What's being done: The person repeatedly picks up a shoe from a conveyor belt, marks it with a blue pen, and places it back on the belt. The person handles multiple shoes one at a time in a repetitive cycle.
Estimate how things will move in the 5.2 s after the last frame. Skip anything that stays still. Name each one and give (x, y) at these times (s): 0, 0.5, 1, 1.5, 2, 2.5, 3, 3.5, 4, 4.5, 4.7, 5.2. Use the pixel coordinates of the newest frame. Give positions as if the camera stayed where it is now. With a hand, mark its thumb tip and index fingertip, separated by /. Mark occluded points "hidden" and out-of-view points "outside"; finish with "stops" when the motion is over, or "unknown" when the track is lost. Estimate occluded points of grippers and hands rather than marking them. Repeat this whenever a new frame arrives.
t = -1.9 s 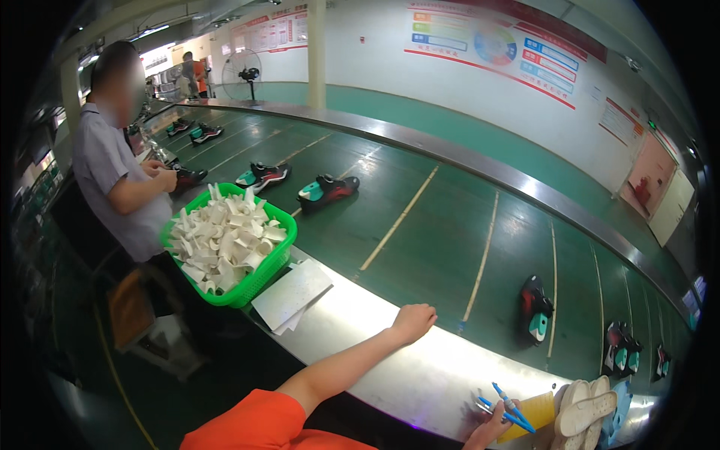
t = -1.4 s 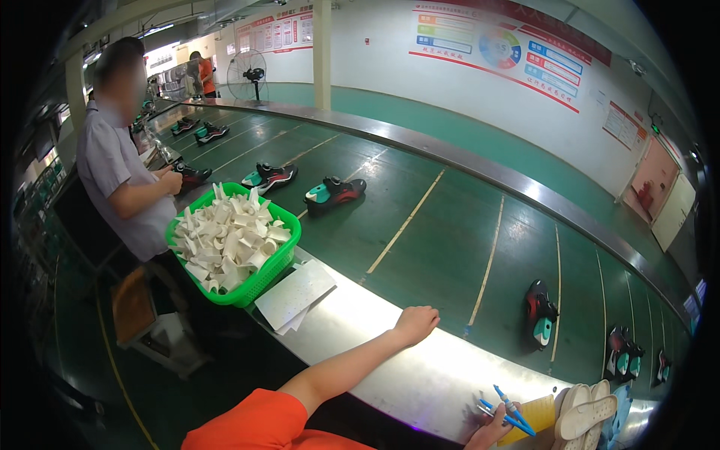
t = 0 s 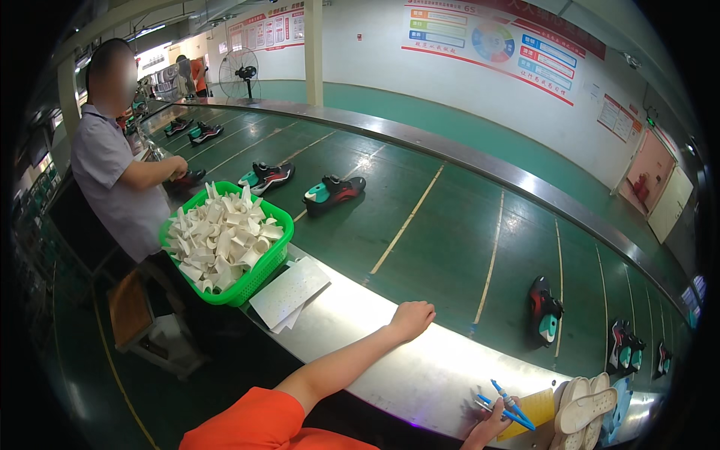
bundle of blue pens: (503, 408) (503, 407) (512, 415) (518, 411) (517, 406) (534, 422) (533, 418) (529, 418) (529, 418) (531, 418) (529, 413) (534, 418)
black, red and teal shoe: (335, 192) (335, 192) (335, 192) (335, 192) (335, 192) (357, 201) (374, 203) (405, 311) (449, 365) (450, 360) (428, 351) (474, 421)
left hand: (434, 313)/(429, 315) (434, 313)/(429, 314) (439, 317)/(433, 320) (439, 313)/(435, 313) (389, 253)/(370, 233) (349, 222)/(319, 208) (384, 220)/(369, 198) (384, 338)/(378, 323) (444, 416)/(445, 369) (456, 348)/(451, 311) (463, 315)/(449, 300) (515, 404)/(518, 375)
right hand: (503, 400)/(512, 397) (504, 400)/(514, 396) (508, 405)/(519, 403) (511, 402)/(519, 402) (513, 400)/(520, 399) (530, 414)/(540, 410) (527, 412)/(539, 409) (520, 411)/(533, 408) (527, 410)/(533, 406) (530, 408)/(540, 403) (527, 405)/(537, 402) (529, 410)/(542, 408)

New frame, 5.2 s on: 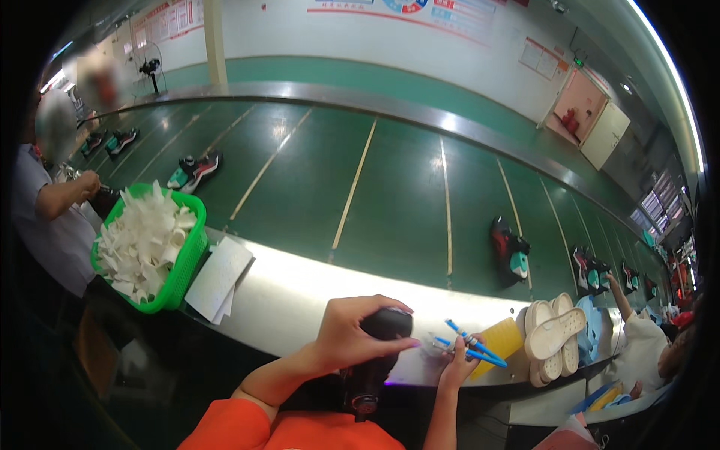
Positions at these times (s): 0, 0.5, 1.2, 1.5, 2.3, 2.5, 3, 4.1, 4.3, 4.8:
bundle of blue pens: (468, 346) (491, 382) (468, 381) (468, 381) (488, 380) (490, 385) (506, 384) (467, 389) (476, 394) (481, 427)
black, red and teal shoe: (375, 358) (398, 354) (405, 356) (406, 357) (430, 368) (432, 370) (410, 341) (368, 351) (372, 355) (391, 370)
left hand: (412, 337)/(406, 308) (431, 344)/(425, 316) (436, 348)/(430, 319) (437, 348)/(431, 320) (443, 355)/(441, 333) (443, 358)/(443, 334) (440, 330)/(431, 308) (364, 409)/(369, 423) (370, 407)/(380, 411) (400, 407)/(417, 363)
right hand: (459, 339)/(473, 335) (492, 375)/(516, 364) (456, 380)/(492, 380) (453, 379)/(491, 384) (488, 375)/(520, 378) (485, 383)/(521, 382) (501, 376)/(528, 374) (485, 375)/(471, 378) (495, 382)/(482, 385) (506, 428)/(491, 424)

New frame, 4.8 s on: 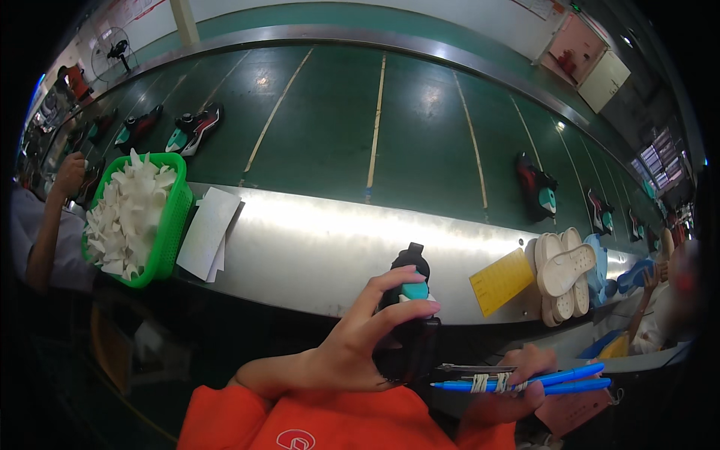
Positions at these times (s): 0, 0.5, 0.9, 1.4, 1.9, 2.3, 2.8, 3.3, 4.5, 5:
bundle of blue pens: (512, 380) (505, 377) (507, 379) (531, 377) (537, 384) (528, 312) (491, 315) (467, 339) (459, 288) (455, 287)
black, red and teal shoe: (408, 315) (409, 314) (412, 314) (431, 303) (442, 301) (420, 297) (415, 282) (458, 253) (546, 184) (546, 184)
left hand: (421, 359)/(441, 306) (426, 363)/(447, 310) (426, 361)/(449, 308) (432, 346)/(455, 281) (442, 339)/(461, 271) (423, 348)/(443, 331) (389, 374)/(406, 352) (438, 303)/(445, 257) (378, 269)/(392, 251) (334, 161)/(335, 125)
right hand: (540, 382)/(521, 376) (527, 380)/(506, 373) (528, 384)/(505, 375) (502, 391)/(495, 361) (521, 396)/(514, 361) (538, 300)/(526, 300) (501, 307)/(490, 307) (477, 331)/(468, 329) (452, 281)/(456, 272) (466, 276)/(455, 274)

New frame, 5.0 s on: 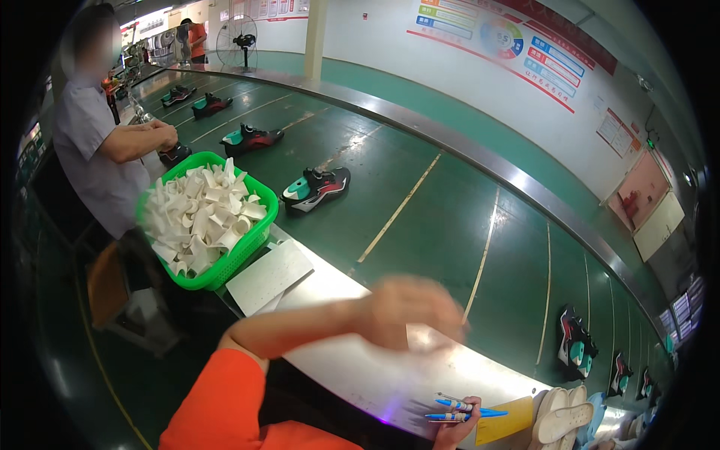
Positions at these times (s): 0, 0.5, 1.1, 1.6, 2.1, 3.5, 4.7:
bundle of blue pens: (461, 411) (460, 410) (452, 412) (453, 406) (479, 414) (486, 443) (487, 444)
black, red and teal shoe: (316, 188) (316, 189) (397, 326) (391, 340) (437, 413) (444, 400) (445, 401)
left hand: (426, 294)/(442, 268) (315, 208)/(294, 195) (366, 361)/(351, 314) (408, 294)/(392, 285) (458, 416)/(475, 393) (464, 408)/(484, 381) (465, 408)/(483, 383)
right hand: (475, 404)/(466, 400) (476, 404)/(465, 404) (471, 404)/(459, 404) (463, 398)/(457, 396) (475, 406)/(488, 404) (447, 447)/outside (457, 441)/outside

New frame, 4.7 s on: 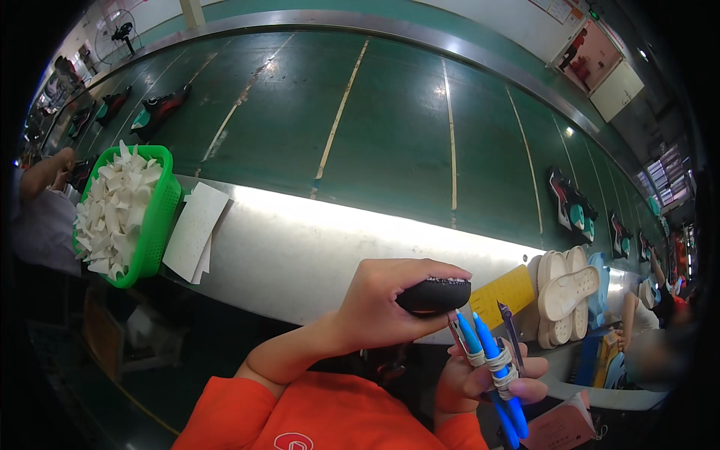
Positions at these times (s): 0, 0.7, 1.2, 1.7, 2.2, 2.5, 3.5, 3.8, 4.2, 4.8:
bundle of blue pens: (492, 362) (521, 361) (520, 361) (528, 346) (514, 337) (515, 340) (497, 354) (487, 352) (501, 369) (497, 415)
black, red and teal shoe: (421, 310) (438, 327) (438, 325) (423, 310) (395, 329) (402, 344) (366, 294) (368, 301) (380, 328) (391, 348)
left hand: (451, 313)/(464, 276) (461, 330)/(478, 294) (458, 329)/(475, 294) (453, 309)/(461, 275) (429, 330)/(436, 298) (435, 341)/(443, 316) (382, 240)/(360, 210) (365, 368)/(363, 351) (388, 381)/(407, 353) (412, 397)/(437, 351)
right hand: (451, 365)/(511, 372) (519, 357)/(554, 359) (525, 345)/(549, 357) (531, 343)/(550, 338) (521, 338)/(531, 323) (542, 335)/(533, 326) (515, 345)/(503, 346) (503, 341)/(492, 340) (521, 359)/(507, 360) (510, 426)/(493, 414)

